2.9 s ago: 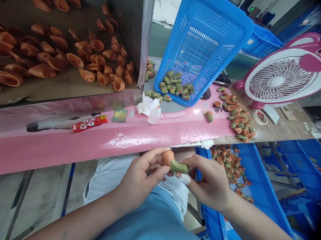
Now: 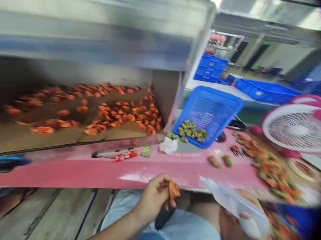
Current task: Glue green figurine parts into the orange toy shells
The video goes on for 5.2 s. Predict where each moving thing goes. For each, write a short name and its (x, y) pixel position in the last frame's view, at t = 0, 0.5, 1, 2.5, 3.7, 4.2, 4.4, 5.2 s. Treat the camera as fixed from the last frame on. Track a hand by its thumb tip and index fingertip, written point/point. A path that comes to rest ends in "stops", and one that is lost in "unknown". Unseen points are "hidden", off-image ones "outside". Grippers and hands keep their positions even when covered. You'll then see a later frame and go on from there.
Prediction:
orange toy shell: (174, 190) (178, 195) (178, 194) (176, 190) stops
translucent glue bottle: (237, 205) (224, 233) (219, 227) (217, 222) (215, 217) (213, 217) (215, 218) (214, 220)
right hand: (217, 194)/(211, 179) outside/(225, 216) (216, 235)/(220, 212) (214, 225)/(218, 213) (210, 220)/(217, 208) (209, 222)/(215, 208) (211, 222)/(216, 209) (211, 225)/(215, 212)

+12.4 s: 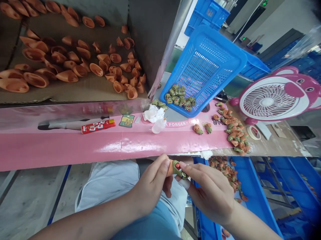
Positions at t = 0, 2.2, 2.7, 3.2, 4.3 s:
orange toy shell: (170, 167) hidden hidden (159, 166) (169, 161)
green figurine part: (180, 170) hidden hidden (167, 168) (180, 165)

